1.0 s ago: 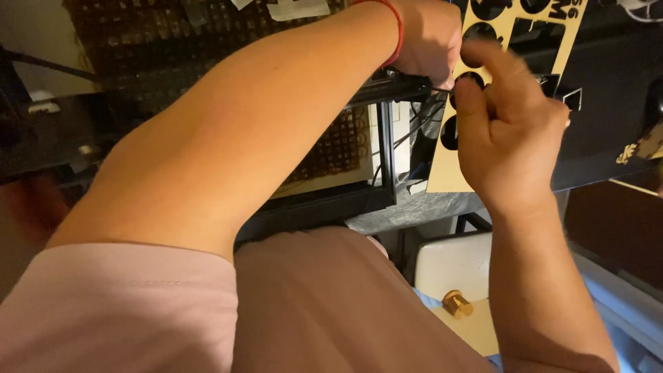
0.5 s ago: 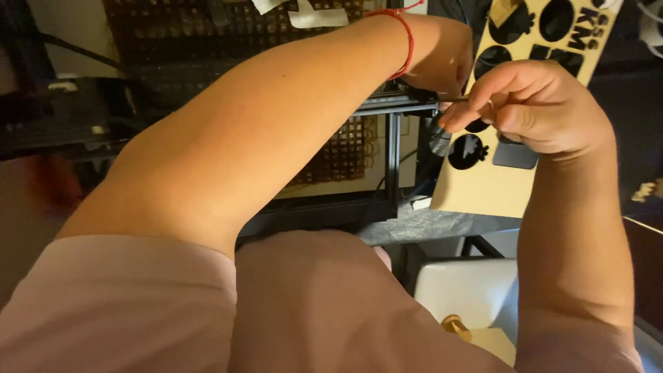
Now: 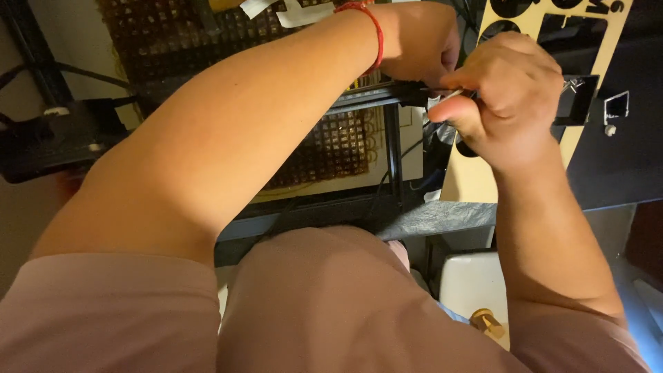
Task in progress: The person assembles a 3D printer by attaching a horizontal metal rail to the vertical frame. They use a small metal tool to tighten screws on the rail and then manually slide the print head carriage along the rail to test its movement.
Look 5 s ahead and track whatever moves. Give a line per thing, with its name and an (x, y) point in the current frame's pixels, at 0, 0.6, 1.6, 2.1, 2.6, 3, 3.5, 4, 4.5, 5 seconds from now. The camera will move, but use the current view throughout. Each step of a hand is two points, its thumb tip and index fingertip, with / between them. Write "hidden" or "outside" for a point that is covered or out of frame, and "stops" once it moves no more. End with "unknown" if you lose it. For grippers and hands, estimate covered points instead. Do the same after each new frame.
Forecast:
thin metal hex key: (452, 95) (439, 88) (445, 106) (429, 108) hidden hidden hidden (433, 90) (434, 100) hidden
left hand: (442, 84)/(420, 74) (445, 95)/(427, 92) (448, 95)/(433, 96) (430, 88)/(429, 104) (433, 71)/(415, 76) (447, 87)/(439, 97) (424, 82)/(425, 93) (439, 95)/(423, 88) (437, 92)/(418, 73) (454, 92)/(417, 83)
right hand: (439, 117)/(447, 88) (438, 99)/(471, 83) (475, 75)/(468, 140) (468, 117)/(455, 102) (464, 107)/(467, 92) (439, 113)/(425, 95) (437, 143)/(460, 118) (452, 107)/(433, 76) (451, 128)/(487, 86) (449, 108)/(494, 119)

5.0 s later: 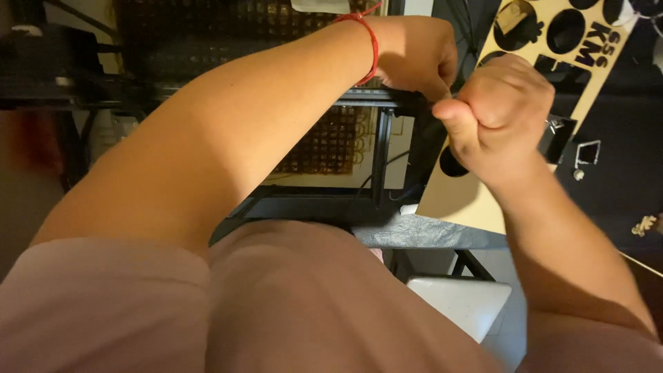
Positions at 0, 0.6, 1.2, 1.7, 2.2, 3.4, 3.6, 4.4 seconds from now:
thin metal hex key: hidden hidden (565, 73) hidden hidden hidden (406, 172) hidden
black print head carriage: (122, 106) (122, 106) (122, 106) (124, 112) (229, 104) (255, 100) (197, 99) (57, 101)
left hand: (446, 102)/(414, 85) (431, 85)/(421, 84) (387, 108)/(414, 95) (150, 152)/(120, 128) (219, 153)/(217, 122) (280, 155)/(239, 124) (235, 150)/(192, 128) (99, 146)/(68, 131)
right hand: (442, 108)/(481, 131) (433, 101)/(472, 130) (654, 82)/(631, 87) (460, 231)/(470, 260) (479, 224)/(487, 258) (431, 203)/(432, 193) (414, 180)/(413, 167) (379, 152)/(382, 139)

